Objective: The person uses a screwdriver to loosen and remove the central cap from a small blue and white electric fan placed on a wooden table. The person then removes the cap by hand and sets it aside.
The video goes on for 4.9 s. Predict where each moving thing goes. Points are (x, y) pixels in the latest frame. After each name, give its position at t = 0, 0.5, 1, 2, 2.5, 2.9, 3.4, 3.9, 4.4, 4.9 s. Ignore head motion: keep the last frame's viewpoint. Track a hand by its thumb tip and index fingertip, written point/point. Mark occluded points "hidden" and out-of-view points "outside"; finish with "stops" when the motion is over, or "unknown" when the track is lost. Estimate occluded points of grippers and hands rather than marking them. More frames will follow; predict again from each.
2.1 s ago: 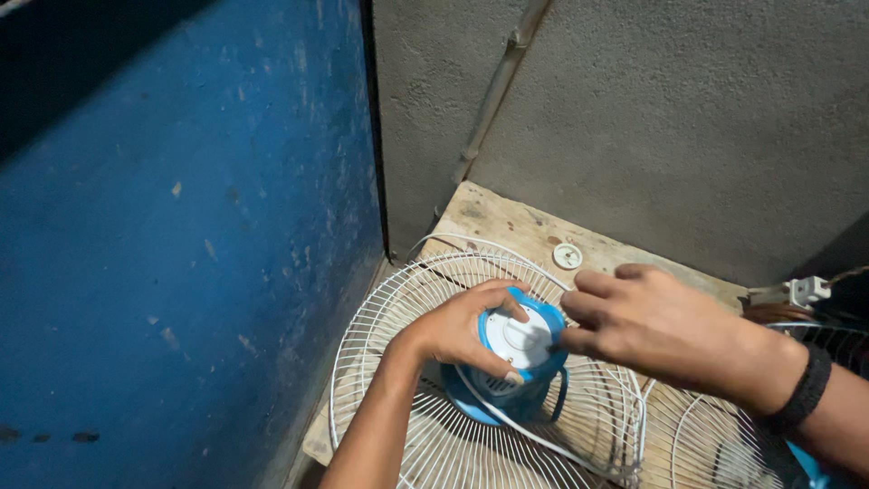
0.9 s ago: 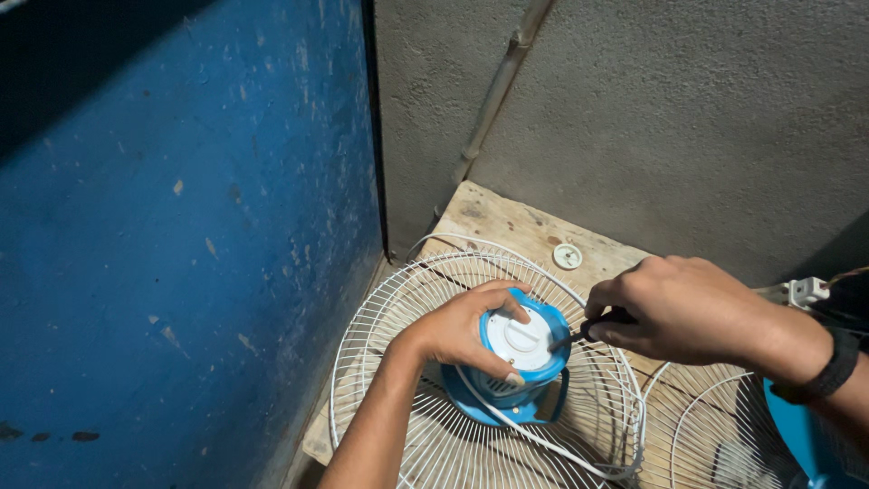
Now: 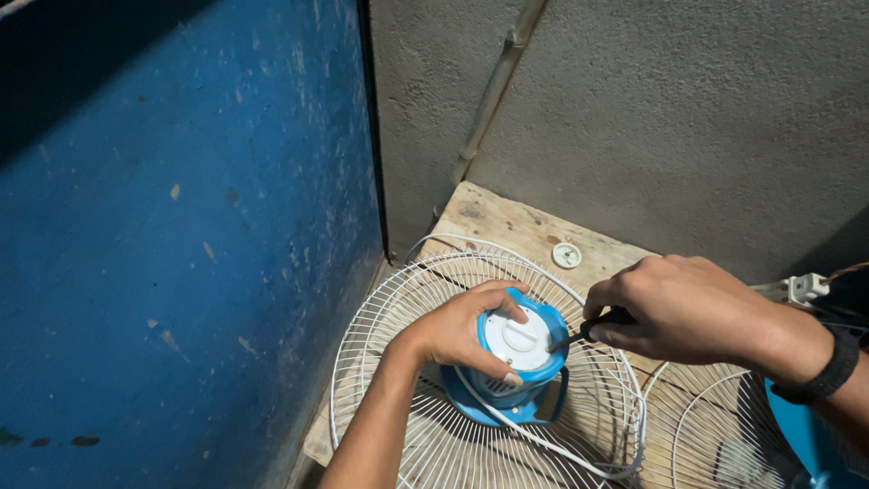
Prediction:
black-handled screwdriver: (592, 330) (572, 338) (584, 335) (593, 329) (589, 332) (594, 333) (591, 331) (582, 333) (594, 329) (577, 332)
right hand: (596, 339)/(593, 320) (592, 329)/(585, 325) (590, 338)/(586, 327) (604, 345)/(585, 315) (589, 347)/(580, 316) (599, 349)/(594, 329) (595, 341)/(609, 328) (591, 347)/(589, 327) (596, 345)/(598, 321) (594, 329)/(582, 313)

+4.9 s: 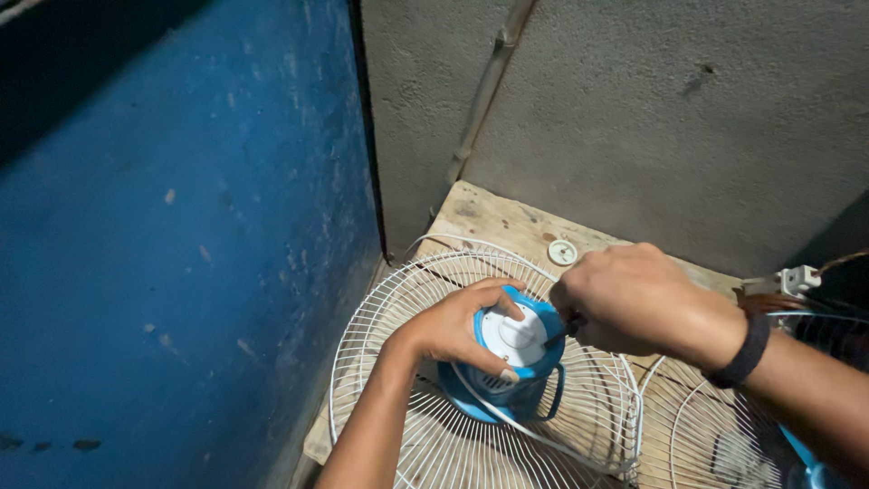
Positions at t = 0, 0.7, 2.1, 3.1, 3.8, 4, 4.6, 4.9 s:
black-handled screwdriver: (570, 329) (597, 348) (601, 339) (586, 346) (576, 350) (581, 349) (588, 344) (565, 348)
left hand: (498, 376)/(515, 321) (513, 393)/(532, 333) (522, 399)/(529, 322) (518, 390)/(531, 318) stops
right hand: (587, 325)/(575, 310) (602, 359)/(598, 343) (614, 359)/(612, 333) (610, 359)/(606, 354) (613, 359)/(596, 351) (608, 361)/(595, 342) (590, 346)/(591, 333) (604, 348)/(575, 336)

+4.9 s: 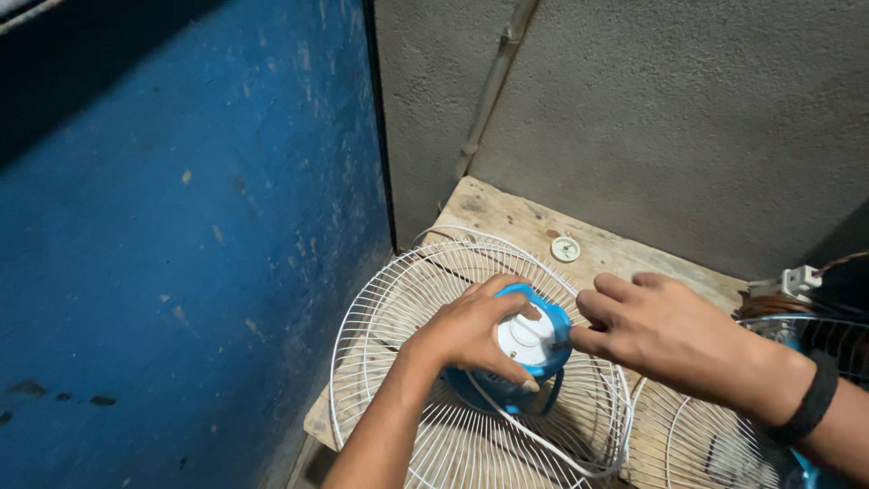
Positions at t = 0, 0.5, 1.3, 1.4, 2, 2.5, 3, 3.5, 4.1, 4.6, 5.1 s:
black-handled screwdriver: (568, 345) (609, 328) (595, 335) (595, 335) (616, 333) (605, 334) (602, 337) (599, 338) (600, 337) (609, 342) (601, 334)
right hand: (607, 346)/(578, 333) (617, 338)/(619, 317) (596, 336)/(604, 321) (593, 339)/(603, 325) (642, 350)/(627, 325) (618, 352)/(618, 326) (615, 352)/(610, 327) (614, 345)/(632, 336) (607, 340)/(631, 331) (635, 354)/(624, 332) (603, 342)/(611, 325)

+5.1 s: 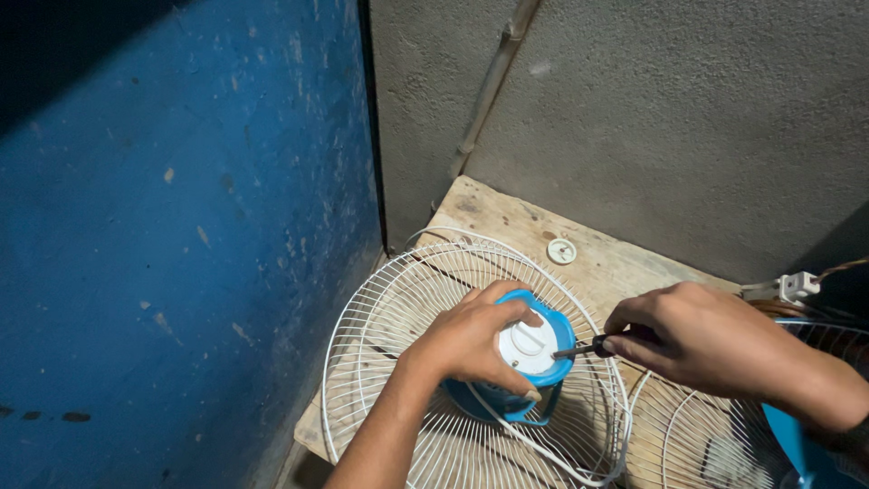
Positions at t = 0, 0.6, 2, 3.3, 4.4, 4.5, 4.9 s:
black-handled screwdriver: (602, 345) (600, 344) (586, 355) (600, 341) (597, 350) stops
right hand: (604, 354)/(612, 336) (615, 361)/(607, 334) (613, 362)/(599, 358) (605, 355)/(605, 330) (609, 360)/(616, 343) (614, 358)/(612, 350) (621, 362)/(614, 352)

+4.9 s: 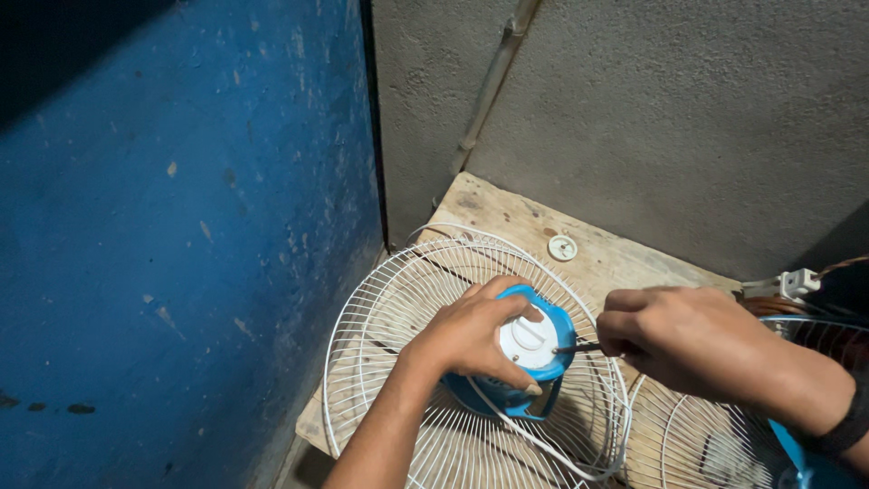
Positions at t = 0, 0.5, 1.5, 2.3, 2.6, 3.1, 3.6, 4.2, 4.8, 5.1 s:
black-handled screwdriver: (595, 346) (604, 344) (611, 339) (604, 346) (602, 349) (601, 339) (597, 347) (608, 346) (605, 346) (596, 342)
right hand: (620, 357)/(614, 348) (619, 356)/(633, 338) (627, 332)/(629, 328) (613, 341)/(621, 344) (612, 349)/(630, 351) (614, 346)/(608, 334) (607, 348)/(623, 335) (621, 364)/(622, 336) (628, 357)/(607, 344) (606, 349)/(606, 332)

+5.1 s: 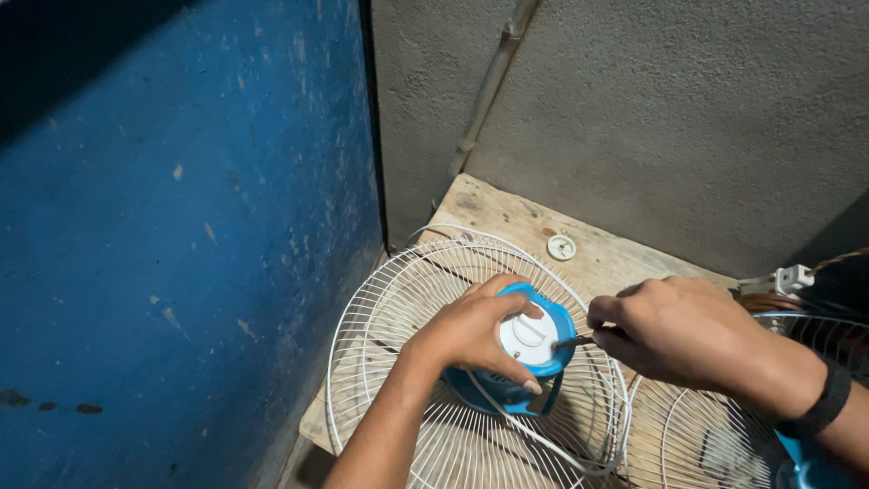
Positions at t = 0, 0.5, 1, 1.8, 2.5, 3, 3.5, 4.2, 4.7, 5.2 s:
black-handled screwdriver: (592, 338) (593, 325) (571, 345) (567, 348) (568, 347) (559, 349) (559, 349) stops
right hand: (602, 345)/(603, 328) (609, 349)/(599, 322) (575, 351)/(581, 335) (565, 344)/(574, 335) (565, 341)/(579, 335) (570, 348)/(566, 334) (569, 342)/(578, 324) (573, 355)/(570, 332) (572, 355)/(575, 327) (572, 361)/(584, 334)

